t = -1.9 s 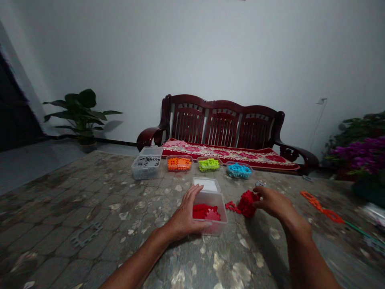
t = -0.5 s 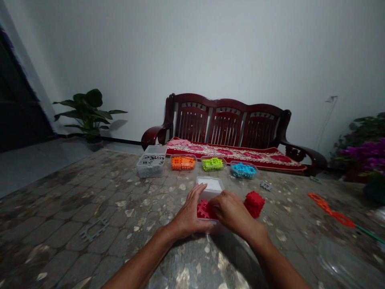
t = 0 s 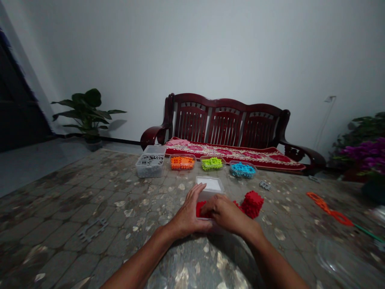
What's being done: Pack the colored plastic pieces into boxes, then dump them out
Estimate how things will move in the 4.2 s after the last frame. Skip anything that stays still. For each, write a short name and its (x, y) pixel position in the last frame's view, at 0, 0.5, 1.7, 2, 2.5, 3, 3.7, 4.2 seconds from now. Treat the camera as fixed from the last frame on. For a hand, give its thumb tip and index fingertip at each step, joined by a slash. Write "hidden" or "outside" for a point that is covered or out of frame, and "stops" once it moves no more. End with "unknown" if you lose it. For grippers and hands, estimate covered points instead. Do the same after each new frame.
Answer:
red plastic building piece: (237, 206) (237, 206) hidden hidden hidden (212, 197) hidden hidden
right hand: (212, 213)/(200, 218) (241, 197)/(233, 191) (231, 204)/(228, 206) (228, 204)/(226, 202) (228, 203)/(225, 203) (218, 198)/(216, 199) (246, 192)/(244, 185) (256, 202)/(254, 191)

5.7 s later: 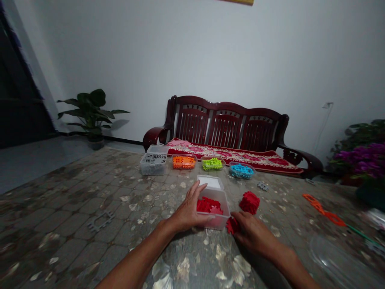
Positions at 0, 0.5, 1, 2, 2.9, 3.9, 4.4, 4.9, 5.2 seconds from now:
red plastic building piece: (232, 226) (210, 197) hidden hidden hidden hidden hidden hidden hidden
red plastic building piece: hidden hidden hidden hidden hidden (248, 199) (228, 191) (216, 205) (216, 205)
left hand: (211, 220)/(206, 186) (213, 222)/(204, 184) (212, 220)/(203, 183) (208, 210)/(201, 184) (211, 218)/(200, 184) (208, 215)/(202, 185) stops
right hand: (240, 235)/(230, 219) (216, 206)/(210, 187) (239, 192)/(234, 186) (248, 198)/(252, 188) (228, 186)/(225, 180) (254, 204)/(252, 200) (235, 200)/(229, 187) (231, 199)/(224, 187) (250, 204)/(247, 191)

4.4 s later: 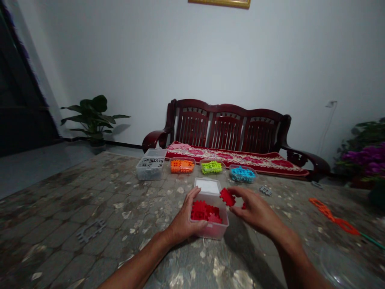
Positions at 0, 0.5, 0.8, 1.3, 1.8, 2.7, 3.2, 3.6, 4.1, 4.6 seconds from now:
red plastic building piece: (227, 197) (214, 211) (214, 211) (214, 211) hidden hidden hidden hidden hidden hidden
red plastic building piece: hidden hidden (250, 205) (250, 206) (217, 205) hidden hidden hidden hidden hidden
red plastic building piece: hidden hidden hidden hidden hidden (249, 206) (249, 201) (216, 200) hidden hidden
right hand: (234, 206)/(228, 191) (231, 205)/(223, 192) (252, 210)/(248, 196) (258, 211)/(252, 201) (225, 213)/(216, 198) (255, 212)/(251, 202) (253, 208)/(248, 199) (219, 211)/(211, 195) (245, 201)/(240, 190) (256, 214)/(253, 205)

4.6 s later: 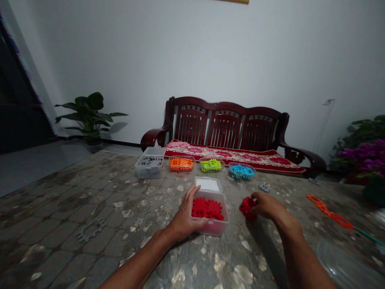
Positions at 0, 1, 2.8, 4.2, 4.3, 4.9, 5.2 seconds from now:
red plastic building piece: hidden hidden hidden hidden hidden (245, 206) (233, 192)
right hand: (255, 210)/(251, 202) (249, 205)/(244, 193) (251, 213)/(248, 198) (241, 199)/(237, 189) (245, 202)/(240, 191) (253, 211)/(250, 205) (239, 201)/(232, 188)

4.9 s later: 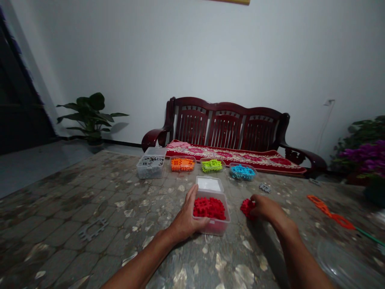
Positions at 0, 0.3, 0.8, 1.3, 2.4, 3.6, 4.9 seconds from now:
red plastic building piece: (247, 206) (234, 192) hidden hidden hidden hidden hidden
red plastic building piece: hidden hidden hidden (247, 206) (221, 193) hidden hidden
right hand: (254, 211)/(251, 205) (240, 202)/(234, 189) (240, 204)/(235, 194) (252, 214)/(248, 205) (221, 203)/(220, 185) (247, 204)/(242, 194) (250, 216)/(246, 201)

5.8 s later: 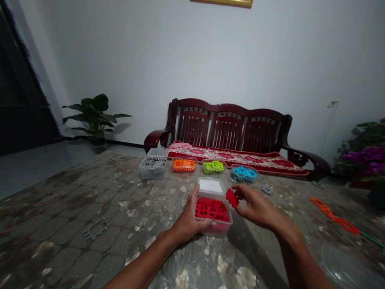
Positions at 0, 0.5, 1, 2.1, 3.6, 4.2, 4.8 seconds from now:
clear plastic box with hinged picture lid: hidden hidden (213, 213) (213, 215) (211, 214) (214, 211) (228, 197)
red plastic building piece: (232, 198) (221, 205) hidden hidden hidden hidden hidden
right hand: (237, 206)/(230, 191) (230, 211)/(221, 209) (226, 196)/(226, 186) (218, 212)/(213, 203) (212, 231)/(211, 200) (219, 235)/(229, 193) (226, 208)/(246, 188)

